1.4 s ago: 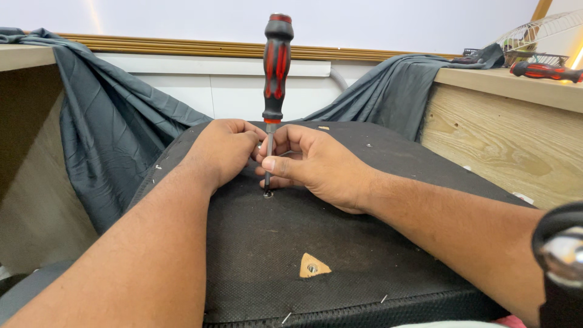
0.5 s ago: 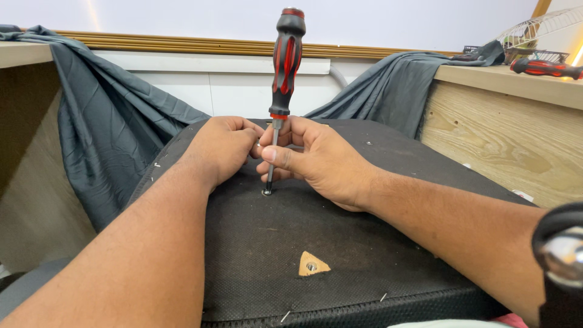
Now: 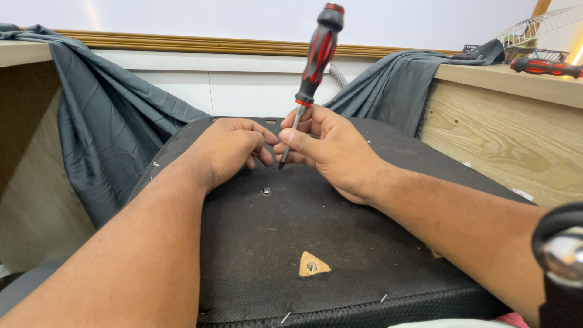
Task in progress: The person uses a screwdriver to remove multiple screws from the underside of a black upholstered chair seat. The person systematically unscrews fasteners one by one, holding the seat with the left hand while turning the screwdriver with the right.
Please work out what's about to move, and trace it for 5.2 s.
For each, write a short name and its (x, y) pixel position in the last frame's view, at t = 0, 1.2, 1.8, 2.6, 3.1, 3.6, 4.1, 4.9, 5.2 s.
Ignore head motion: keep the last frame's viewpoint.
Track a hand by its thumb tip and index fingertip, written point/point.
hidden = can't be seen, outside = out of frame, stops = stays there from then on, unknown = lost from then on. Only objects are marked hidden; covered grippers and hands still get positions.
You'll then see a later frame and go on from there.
red and black screwdriver: (309, 87) (289, 100) (301, 90) (305, 94) (288, 100) (282, 99) (282, 98) (291, 97) (297, 96)
left hand: (264, 137)/(278, 143) (264, 143)/(264, 148) (266, 141)/(263, 147) (270, 143)/(274, 155) (263, 140)/(270, 150) (271, 138)/(270, 154) (265, 147)/(272, 153) (262, 166)/(261, 177) (277, 202)/(260, 184)
right hand: (286, 132)/(283, 127) (270, 147)/(265, 141) (277, 133)/(271, 129) (286, 138)/(280, 134) (268, 151)/(263, 146) (266, 152)/(256, 149) (269, 154)/(266, 151) (277, 147)/(270, 141) (279, 144)/(275, 139)

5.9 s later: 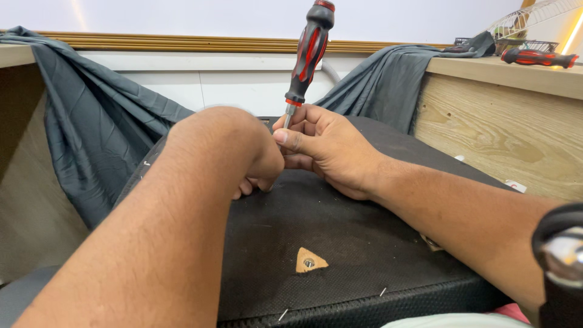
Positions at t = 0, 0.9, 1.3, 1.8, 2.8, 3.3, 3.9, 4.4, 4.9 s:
red and black screwdriver: (298, 87) (312, 93) (316, 92) (326, 88) (255, 89) (216, 80) (225, 82) (234, 77) (242, 79)
black bolt with shiny head: hidden hidden (264, 180) (293, 165) hidden hidden (306, 154) stops
left hand: (264, 185)/(254, 190) (274, 179)/(257, 192) (278, 166)/(260, 178) (295, 144)/(282, 152) (278, 125)/(269, 117) (239, 112)/(244, 111) (243, 113)/(243, 117) (244, 107)/(245, 109) (252, 121)/(253, 118)
right hand: (280, 132)/(275, 128) (291, 130)/(290, 130) (296, 128)/(294, 127) (305, 122)/(303, 120) (303, 158)/(303, 140) (298, 160)/(298, 153) (297, 164)/(296, 157) stops

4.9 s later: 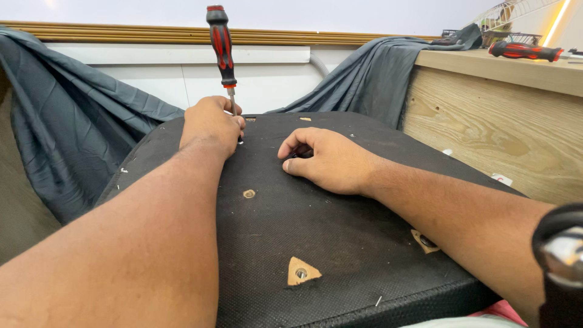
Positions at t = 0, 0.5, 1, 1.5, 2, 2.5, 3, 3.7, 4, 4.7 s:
red and black screwdriver: (229, 77) (215, 76) (238, 80) (336, 104) (309, 123) (299, 130) (295, 138) (297, 136) (301, 135) (304, 134)
left hand: (240, 120)/(241, 117) (235, 115)/(235, 117) (243, 106)/(236, 127) (290, 113)/(290, 125) (257, 146)/(251, 147) (253, 136)/(248, 136) (250, 138)/(242, 142) (258, 141)/(250, 132) (247, 131)/(239, 126) (241, 130)/(242, 127)
right hand: (287, 166)/(285, 159) (286, 165)/(284, 158) (286, 162)/(285, 155) (320, 97)/(306, 118) (300, 119)/(293, 148) (287, 131)/(293, 158) (283, 144)/(296, 164) (281, 144)/(297, 163) (291, 142)/(299, 160) (290, 139)/(298, 158)

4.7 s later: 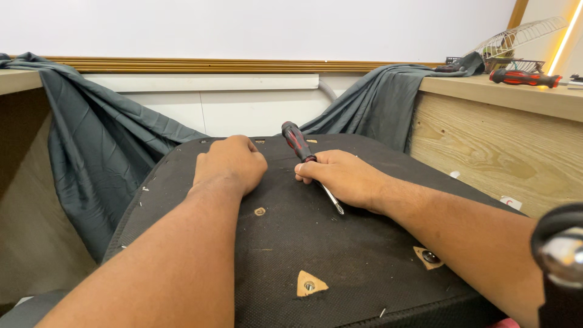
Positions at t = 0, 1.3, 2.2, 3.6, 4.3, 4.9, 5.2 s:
red and black screwdriver: (312, 163) (317, 157) (317, 160) (315, 163) (314, 163) (315, 154) (271, 123)
left hand: (251, 158)/(252, 155) (274, 168)/(269, 155) (262, 163)/(255, 140) (255, 159)/(252, 146) (261, 168)/(260, 153) (321, 157)/(315, 166) (279, 129)/(280, 132)
right hand: (298, 168)/(305, 185) (306, 162)/(311, 178) (306, 167)/(313, 183) (305, 171)/(311, 185) (303, 173)/(310, 186) (308, 167)/(299, 169) (297, 176)/(302, 187)

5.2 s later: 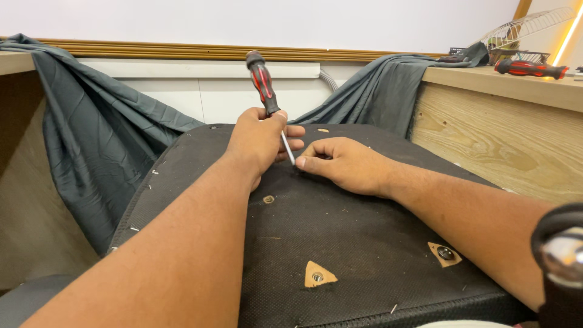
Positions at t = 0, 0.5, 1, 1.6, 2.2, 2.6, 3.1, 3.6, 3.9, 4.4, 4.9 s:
red and black screwdriver: (272, 108) (314, 106) (247, 100) (236, 91) (244, 91) (240, 91) (265, 112) (265, 104) (336, 118) (333, 126) (328, 131)
left hand: (280, 114)/(281, 118) (308, 145)/(308, 145) (262, 125)/(263, 129) (258, 124)/(255, 129) (258, 123)/(255, 128) (261, 121)/(255, 129) (262, 140)/(257, 139) (256, 116)/(249, 126) (310, 125)/(306, 138) (258, 151)/(258, 138) (270, 138)/(258, 145)
right hand: (298, 163)/(303, 174) (302, 163)/(300, 165) (302, 166)/(301, 167) (305, 164)/(302, 165) (307, 163)/(302, 165) (307, 165)/(304, 167) (308, 163)/(304, 165) (308, 163)/(304, 165) (324, 117)/(310, 141) (323, 125)/(316, 143) (316, 130)/(312, 154)

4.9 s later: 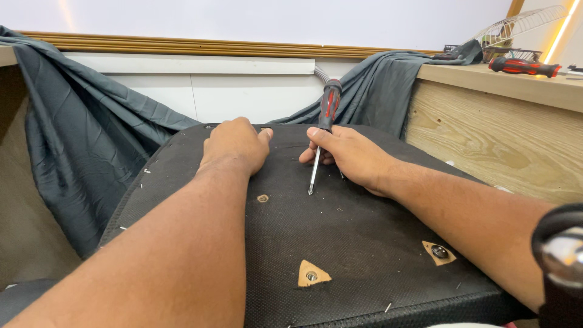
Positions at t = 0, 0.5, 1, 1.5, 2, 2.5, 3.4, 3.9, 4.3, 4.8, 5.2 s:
red and black screwdriver: (324, 130) (322, 131) (322, 133) (321, 135) (319, 139) (318, 139) (318, 138) (319, 139) (318, 138) (311, 141) (319, 133)
left hand: (266, 137)/(253, 144) (248, 139)/(247, 131) (270, 139)/(256, 127) (250, 144)/(249, 135) (261, 146)/(239, 143) (265, 150)/(242, 146) (263, 143)/(258, 143) (257, 140)/(256, 130) (258, 144)/(245, 143) (263, 144)/(249, 144) (258, 147)/(249, 149)
right hand: (312, 129)/(308, 153) (310, 129)/(306, 154) (310, 130)/(307, 152) (309, 133)/(307, 153) (306, 137)/(306, 161) (307, 138)/(306, 161) (307, 138)/(306, 160) (307, 139)/(308, 159) (307, 138)/(307, 159) (300, 145)/(309, 161) (307, 136)/(311, 154)

